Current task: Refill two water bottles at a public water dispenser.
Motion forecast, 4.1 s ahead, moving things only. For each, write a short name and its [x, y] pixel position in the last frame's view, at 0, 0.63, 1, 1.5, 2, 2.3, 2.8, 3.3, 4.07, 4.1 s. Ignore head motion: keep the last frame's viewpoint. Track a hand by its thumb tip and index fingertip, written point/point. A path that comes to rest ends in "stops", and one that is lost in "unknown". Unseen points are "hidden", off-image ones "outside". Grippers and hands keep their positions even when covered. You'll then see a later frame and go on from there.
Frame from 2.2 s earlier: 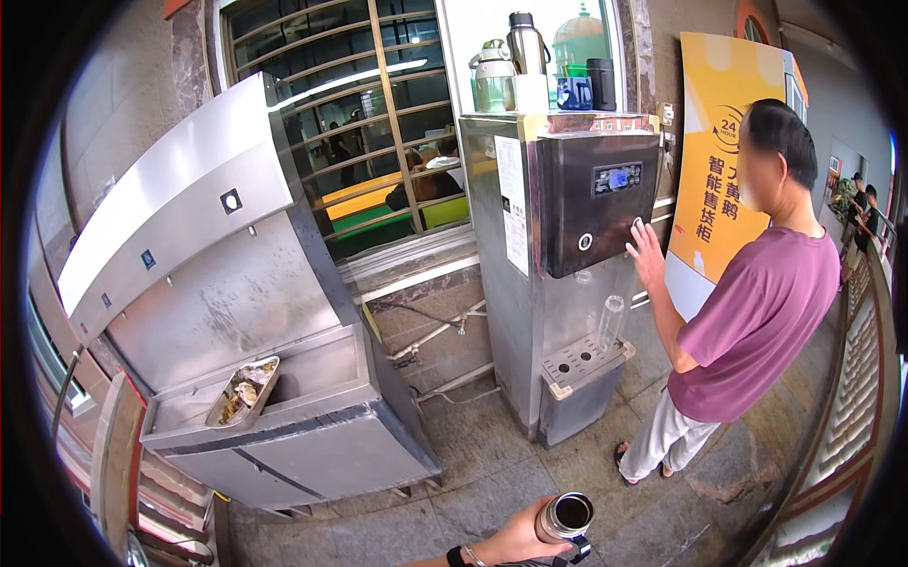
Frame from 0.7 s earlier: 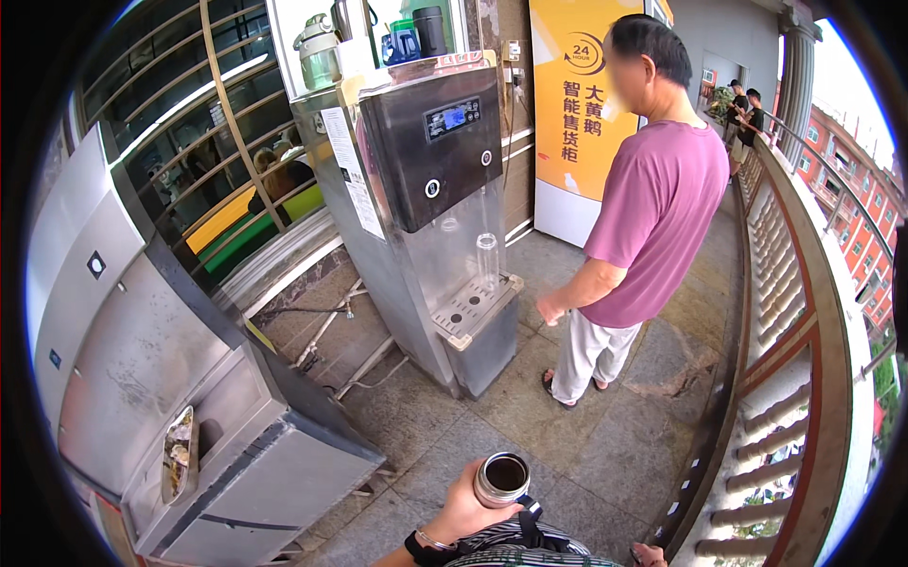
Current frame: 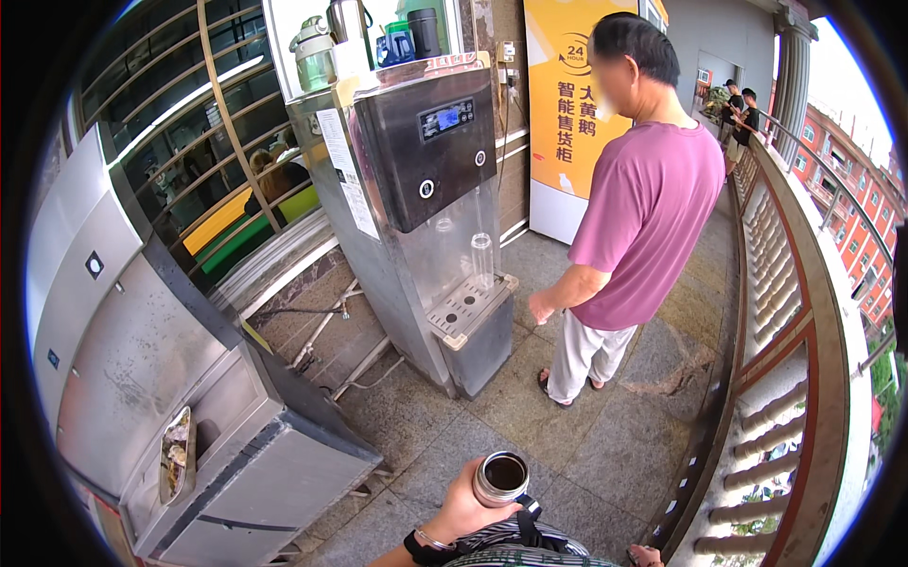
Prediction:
stainless steel thermos with black strap: [499, 481] [499, 440] [539, 417] [578, 420] [682, 414] [711, 410] [794, 394] [864, 408] [864, 459] [863, 459]
left hand: [520, 507]/[496, 462] [514, 474]/[512, 455] [552, 449]/[554, 424] [584, 452]/[596, 423] [677, 451]/[688, 424] [708, 442]/[718, 419] [792, 413]/[807, 398] [860, 429]/[872, 412] unknown
right hand: [635, 545]/[634, 551] outside outside outside outside outside outside outside outside outside

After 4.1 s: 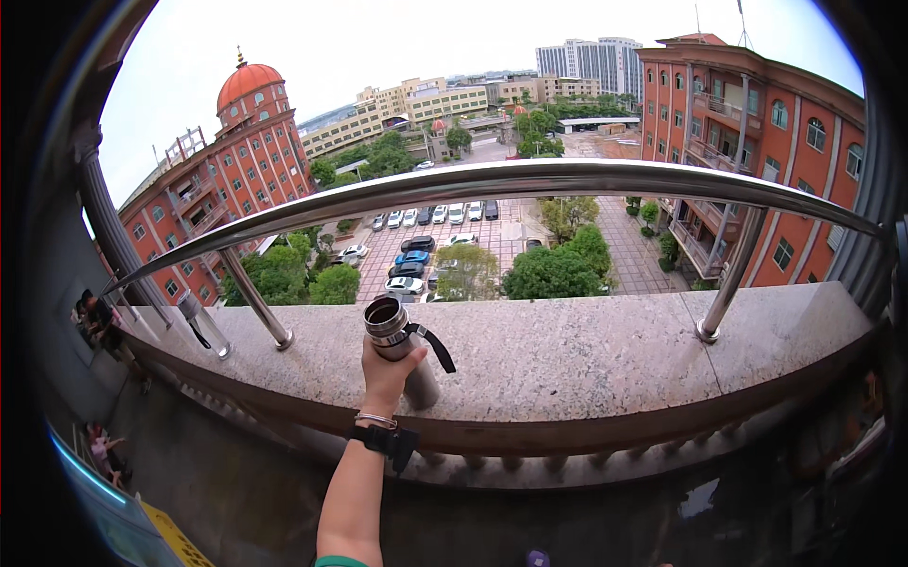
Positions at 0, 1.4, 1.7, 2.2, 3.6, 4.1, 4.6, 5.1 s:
left hand: [424, 350]/[395, 326] outside outside outside outside outside outside outside
right hand: outside [622, 541]/[629, 544] [608, 523]/[617, 525] [597, 542]/[608, 544] [595, 556]/[620, 548] [593, 552]/[616, 544] [594, 547]/[616, 543] [591, 542]/[611, 537]

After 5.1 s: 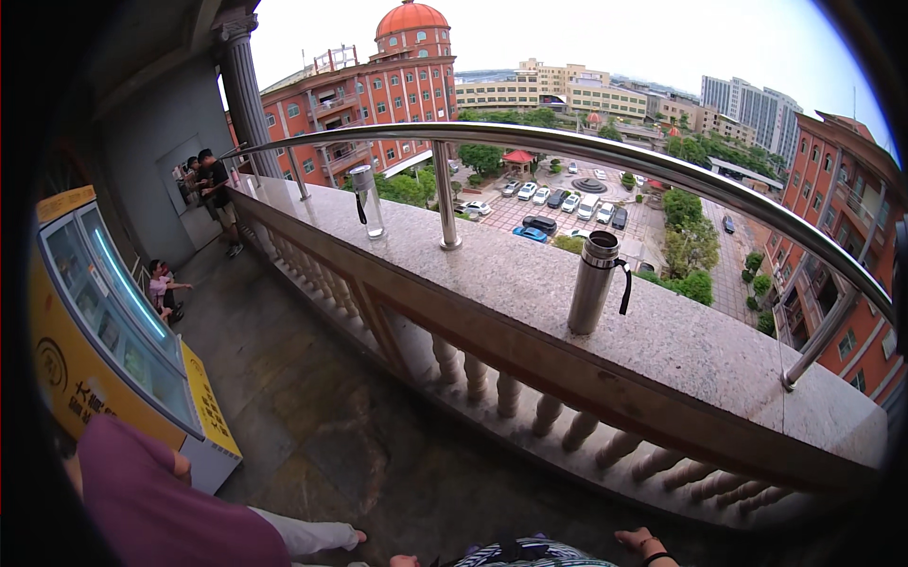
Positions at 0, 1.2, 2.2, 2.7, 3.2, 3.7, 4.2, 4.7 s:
stainless steel thermos with black strap: [592, 285] [592, 285] [592, 285] [592, 285] [587, 278] [591, 283] [568, 380] [489, 522]
left hand: [416, 555]/[417, 563] [428, 544]/[425, 546] [467, 387]/[462, 406] [563, 327]/[540, 291] [605, 288]/[559, 244] [612, 293]/[578, 266] [590, 384]/[554, 342] [510, 523]/[459, 499]
right hand: [615, 535]/[629, 540] [628, 542]/[634, 551] [638, 542]/[645, 552] [635, 559]/outside [636, 560]/outside [636, 560]/outside [631, 537]/[637, 543] unknown

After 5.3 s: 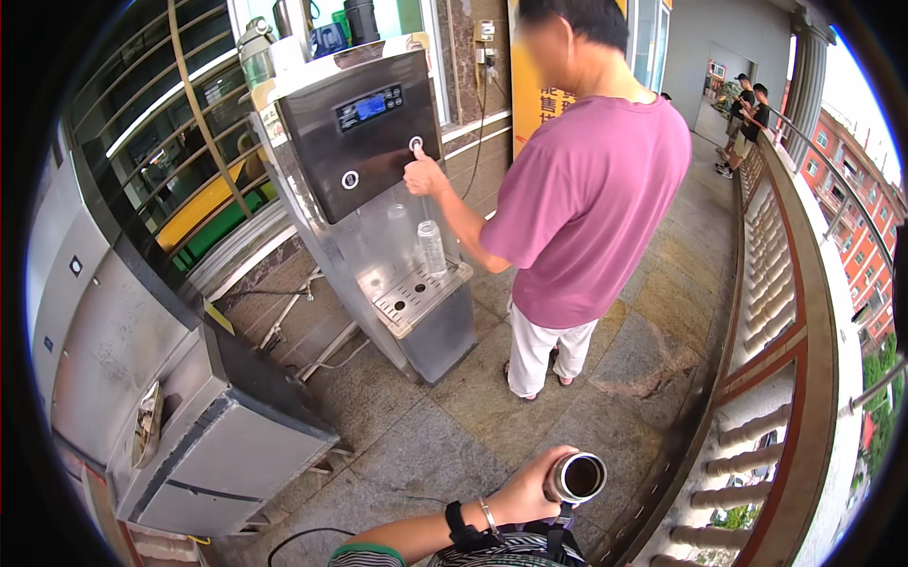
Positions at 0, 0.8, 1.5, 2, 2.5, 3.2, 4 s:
stainless steel thermos with black strap: [572, 481] [485, 482] [481, 468] [439, 409] [426, 288] [429, 254] [426, 255]
left hand: [566, 501]/[576, 452] [516, 495]/[475, 459] [512, 480]/[471, 452] [477, 419]/[431, 398] [453, 303]/[421, 285] [448, 262]/[423, 255] [442, 265]/[420, 254]

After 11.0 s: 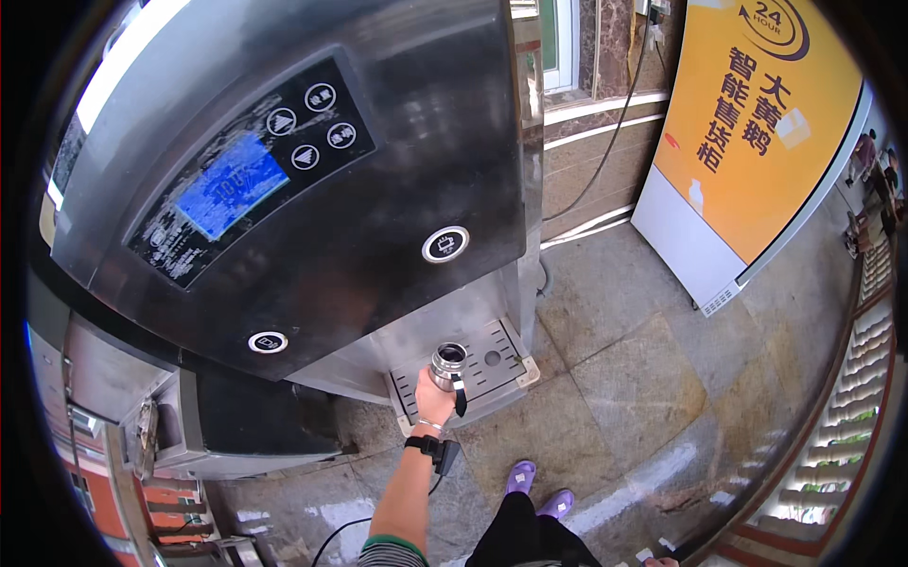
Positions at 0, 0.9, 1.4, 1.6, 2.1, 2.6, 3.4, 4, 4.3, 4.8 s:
stainless steel thermos with black strap: [447, 367] [454, 372] [558, 495] outside hidden hidden hidden hidden hidden hidden
left hand: [462, 388]/[435, 368] [481, 387]/[448, 363] [562, 510]/[558, 433] outside/[626, 507] outside unknown
right hand: [650, 559]/[650, 564] [647, 561]/[646, 560] [643, 561]/[637, 562] [639, 561]/[637, 565] [629, 560]/[626, 561] [637, 556]/[634, 558] [629, 549]/[625, 559] [629, 543]/[625, 553] [629, 542]/[625, 551] [632, 540]/[629, 546]

